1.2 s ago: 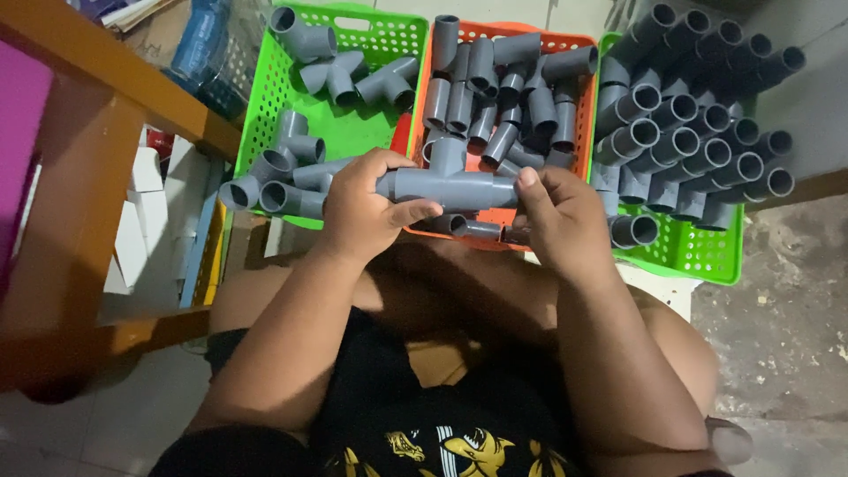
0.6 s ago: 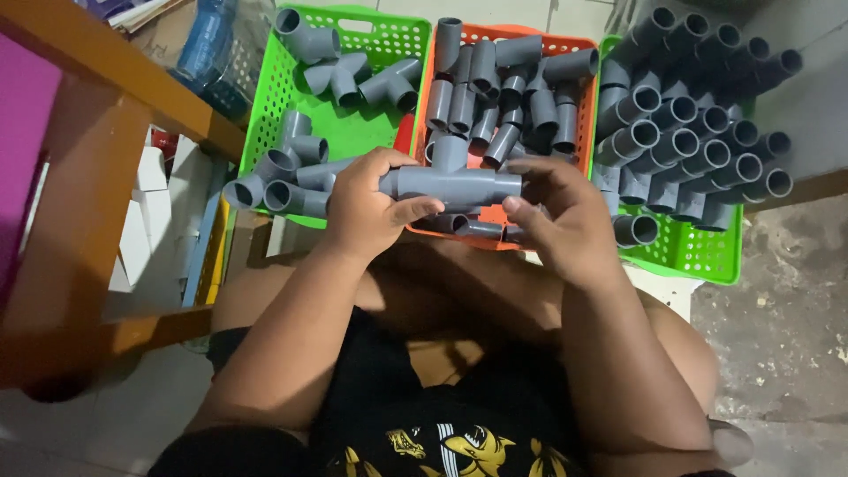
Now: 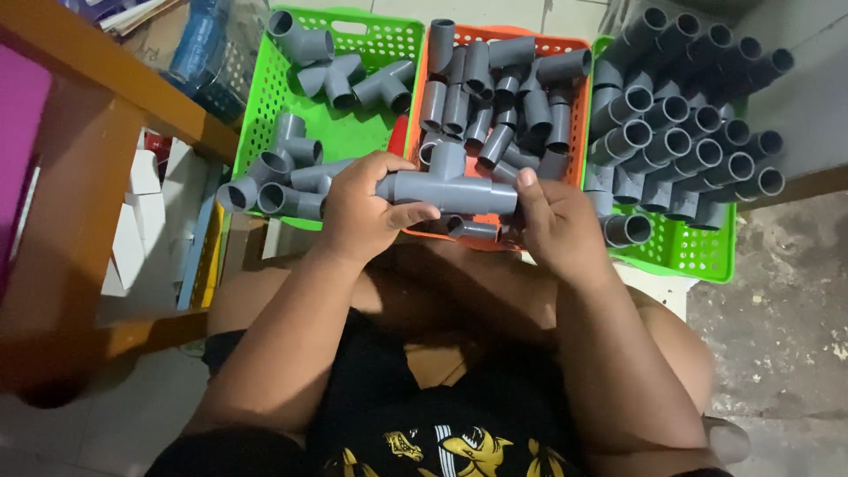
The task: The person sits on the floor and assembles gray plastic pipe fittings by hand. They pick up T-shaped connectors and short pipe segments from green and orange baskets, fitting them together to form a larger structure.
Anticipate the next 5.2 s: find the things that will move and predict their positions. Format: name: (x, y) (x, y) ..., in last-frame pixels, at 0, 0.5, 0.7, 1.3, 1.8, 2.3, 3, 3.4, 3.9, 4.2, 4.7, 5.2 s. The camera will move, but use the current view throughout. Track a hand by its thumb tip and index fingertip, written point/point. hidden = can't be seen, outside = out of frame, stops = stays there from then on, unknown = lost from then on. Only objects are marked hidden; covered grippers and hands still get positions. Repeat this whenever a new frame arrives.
gray T-connector with pipe segments fitted: (447, 188) (449, 187) (449, 188) (523, 210) (632, 257) (793, 279) (659, 204) (652, 216) (631, 214) (634, 210) (641, 208) (648, 212)
left hand: (448, 211)/(413, 170) (450, 214)/(416, 167) (447, 217)/(412, 164) (496, 240)/(464, 181) (576, 272)/(552, 203) (611, 265)/(608, 210) (613, 223)/(633, 172) (597, 232)/(613, 188) (593, 234)/(616, 191) (586, 230)/(617, 184) (589, 229)/(612, 179) (594, 229)/(609, 177)
right hand: (526, 174)/(516, 220) (540, 172)/(499, 179) (542, 187)/(491, 158) (600, 216)/(516, 183) (675, 272)/(571, 183) (838, 292)/(722, 198) (655, 197)/(628, 186) (620, 203)/(610, 188) (621, 207)/(603, 196) (610, 209)/(620, 204) (601, 236)/(619, 215) (601, 238)/(632, 215)

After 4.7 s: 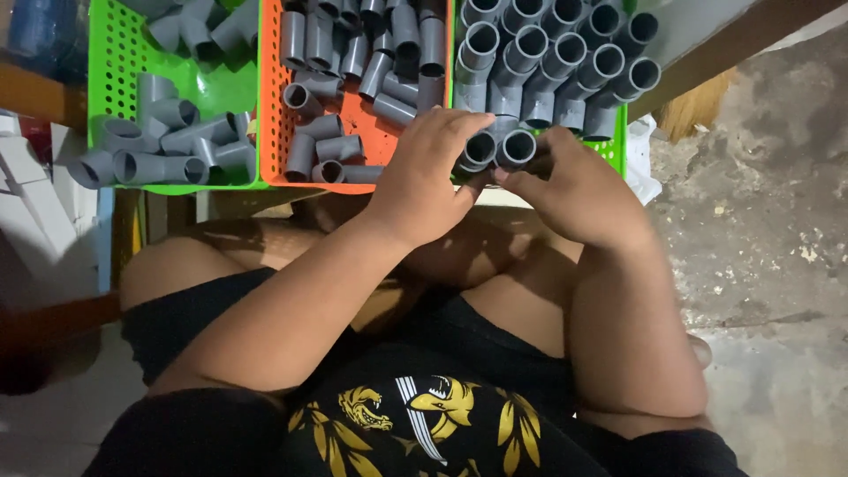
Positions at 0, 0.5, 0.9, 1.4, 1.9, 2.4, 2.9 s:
gray T-connector with pipe segments fitted: (513, 146) (518, 150) (523, 154) (517, 163) stops
left hand: (489, 175)/(494, 116) (491, 174)/(491, 114) (484, 179)/(494, 113) (440, 168)/(419, 107) (319, 145)/(281, 97) (280, 144)/(223, 97) (133, 120)/(87, 97)
right hand: (497, 181)/(526, 155) (495, 184)/(537, 153) (502, 185)/(537, 142) (574, 153)/(596, 125) (580, 121)/(595, 89) (322, 150)/(323, 91) (208, 167)/(166, 98)

